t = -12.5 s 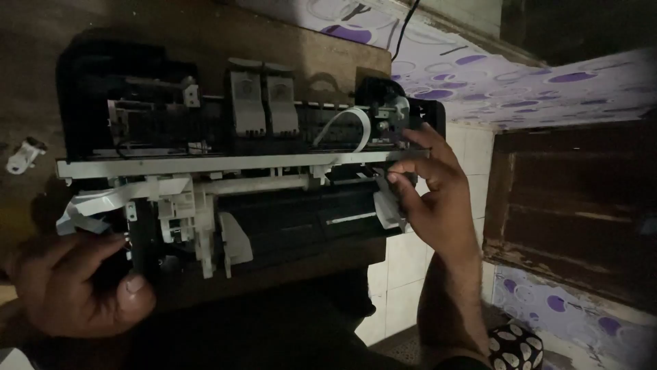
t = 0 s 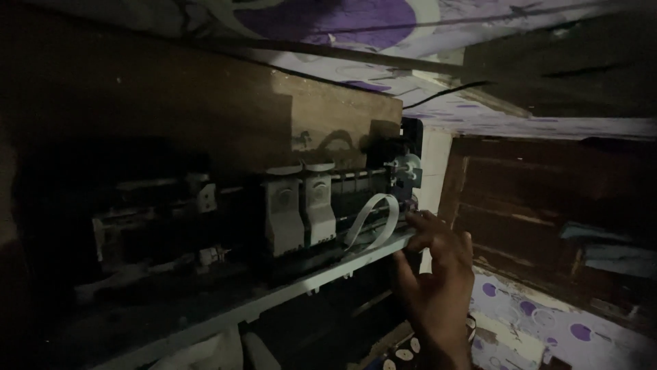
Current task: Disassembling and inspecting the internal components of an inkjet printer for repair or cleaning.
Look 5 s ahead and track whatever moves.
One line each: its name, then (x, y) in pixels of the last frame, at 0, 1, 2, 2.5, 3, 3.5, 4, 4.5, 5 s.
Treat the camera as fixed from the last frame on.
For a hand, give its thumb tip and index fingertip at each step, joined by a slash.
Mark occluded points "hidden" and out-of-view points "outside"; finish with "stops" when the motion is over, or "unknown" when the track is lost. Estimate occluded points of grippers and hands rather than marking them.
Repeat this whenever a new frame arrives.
open inkjet printer chassis: (251, 269) (262, 277) (294, 316) (295, 302) (311, 300) (321, 284) (374, 303) (376, 272) (380, 261)
right hand: (395, 254)/(411, 251) (404, 261)/(436, 237) (414, 333)/(428, 295) (434, 324)/(462, 278) (412, 311)/(434, 276) (410, 309)/(424, 272) (426, 336)/(427, 283) (408, 319)/(411, 279) (429, 297)/(426, 260)

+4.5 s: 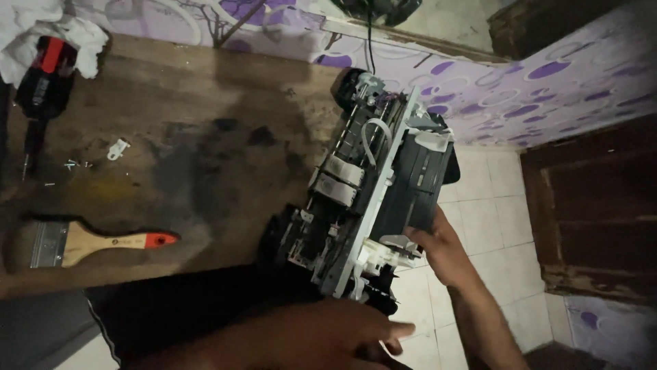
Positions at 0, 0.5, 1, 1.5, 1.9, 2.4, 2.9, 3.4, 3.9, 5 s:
open inkjet printer chassis: (370, 193) (382, 195) (377, 192) (347, 178) (317, 172) (315, 171) (320, 162) (302, 159) (306, 152) (306, 142)
left hand: outside/(405, 344) (257, 255)/(274, 225) (216, 242)/(226, 215) (185, 234)/(192, 210) (196, 237)/(175, 201) (205, 243)/(175, 202) (204, 241)/(171, 199) (198, 239)/(159, 200) (201, 227)/(162, 191) (89, 157)/(84, 127)
right hand: (408, 231)/(409, 202) (436, 220)/(427, 189) (434, 186)/(413, 153) (402, 153)/(376, 137) (362, 134)/(339, 117) (391, 130)/(370, 76) (467, 204)/(454, 186) (442, 199)/(425, 178) (429, 181)/(435, 171) (469, 193)/(449, 153)

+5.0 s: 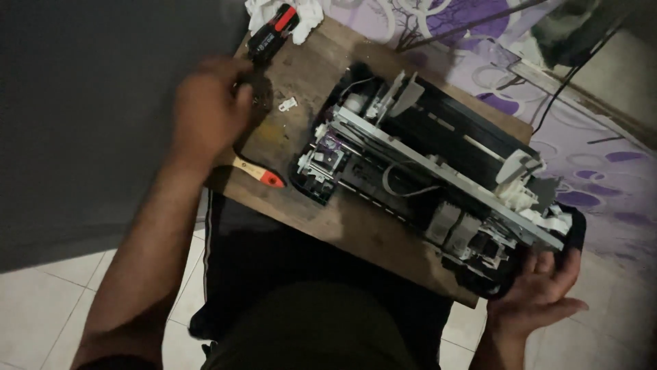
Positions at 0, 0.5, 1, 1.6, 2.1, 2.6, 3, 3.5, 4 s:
small silver metal bracket: (287, 104) (294, 120) (302, 137) (371, 189) (438, 240) (484, 241) (514, 222) (512, 207) hidden
left hand: (246, 92)/(254, 68) (281, 109)/(289, 95) (295, 138)/(306, 128) (364, 188)/(377, 181) (436, 251)/(455, 223) (479, 244)/(485, 231) (504, 220)/(514, 206) (504, 202)/(506, 189) (501, 210)/(515, 188)
right hand: (582, 304)/(574, 247) (562, 270)/(553, 219) (581, 253)/(555, 193) (561, 258)/(593, 255) (434, 248)/(444, 239) (478, 246)/(498, 241) (523, 237)/(534, 231) (521, 215)/(524, 205) (495, 211)/(521, 215)

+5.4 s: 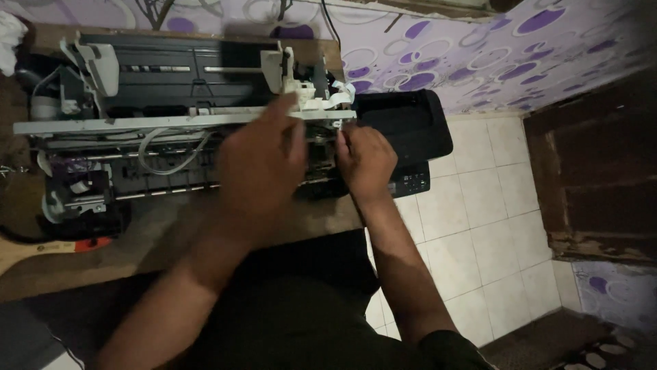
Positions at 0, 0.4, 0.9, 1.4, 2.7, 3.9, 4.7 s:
left hand: (295, 129)/(293, 99) (243, 129)/(232, 105) (237, 137)/(228, 114) (242, 139)/(234, 115) (244, 143)/(239, 119) (335, 146)/(328, 150) (349, 153)/(338, 153)
right hand: (340, 130)/(345, 139) (341, 129)/(346, 143) (340, 126)/(340, 128) (343, 125)/(342, 125) (337, 126)/(339, 126) (342, 128)/(343, 126) (345, 130)/(350, 136)

